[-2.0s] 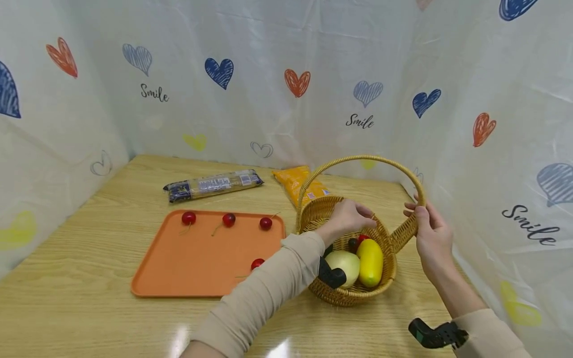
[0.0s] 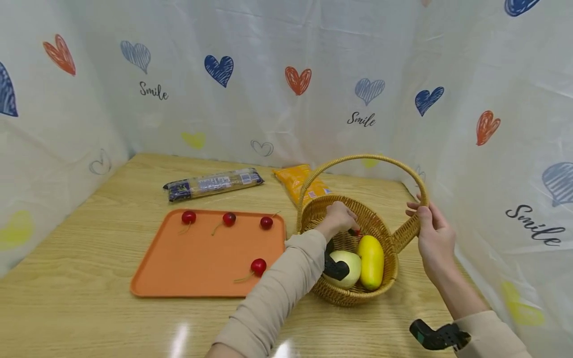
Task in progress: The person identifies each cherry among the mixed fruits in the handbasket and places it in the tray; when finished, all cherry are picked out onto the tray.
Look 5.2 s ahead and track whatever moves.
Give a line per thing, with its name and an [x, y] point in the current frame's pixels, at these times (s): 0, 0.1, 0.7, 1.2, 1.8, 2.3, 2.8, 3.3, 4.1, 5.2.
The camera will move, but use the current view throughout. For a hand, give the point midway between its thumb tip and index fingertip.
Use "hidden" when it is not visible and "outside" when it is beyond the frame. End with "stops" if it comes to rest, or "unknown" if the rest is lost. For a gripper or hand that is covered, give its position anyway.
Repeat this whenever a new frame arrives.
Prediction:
red cherry: [356, 232] [355, 228] [356, 226] [350, 237] [306, 239] [233, 246] [218, 255] [217, 245] stops
left hand: [359, 227] [358, 223] [360, 222] [353, 232] [305, 233] [231, 240] [216, 250] [215, 238] [297, 249] [379, 233]

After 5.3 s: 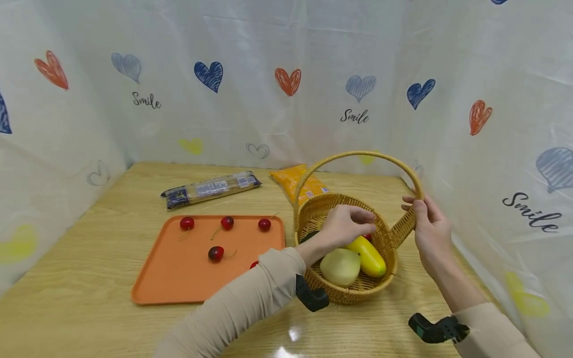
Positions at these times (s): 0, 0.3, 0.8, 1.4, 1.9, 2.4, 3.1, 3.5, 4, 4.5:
red cherry: [368, 237] [368, 237] [368, 237] hidden hidden hidden [356, 221] [353, 229] [345, 239] [287, 246]
left hand: [375, 226] [374, 219] [374, 222] [369, 235] [367, 238] [363, 230] [358, 221] [355, 227] [343, 238] [283, 243]

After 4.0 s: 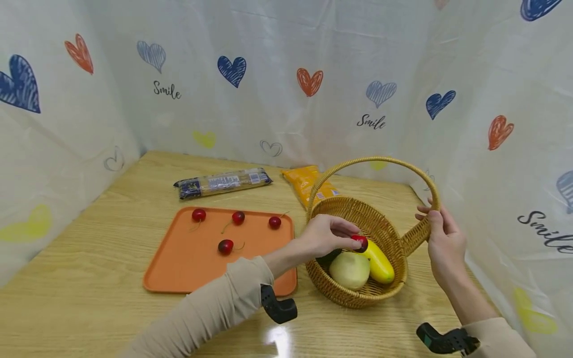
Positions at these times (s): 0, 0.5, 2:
red cherry: [359, 243] [301, 246] hidden
left hand: [359, 241] [299, 242] unknown

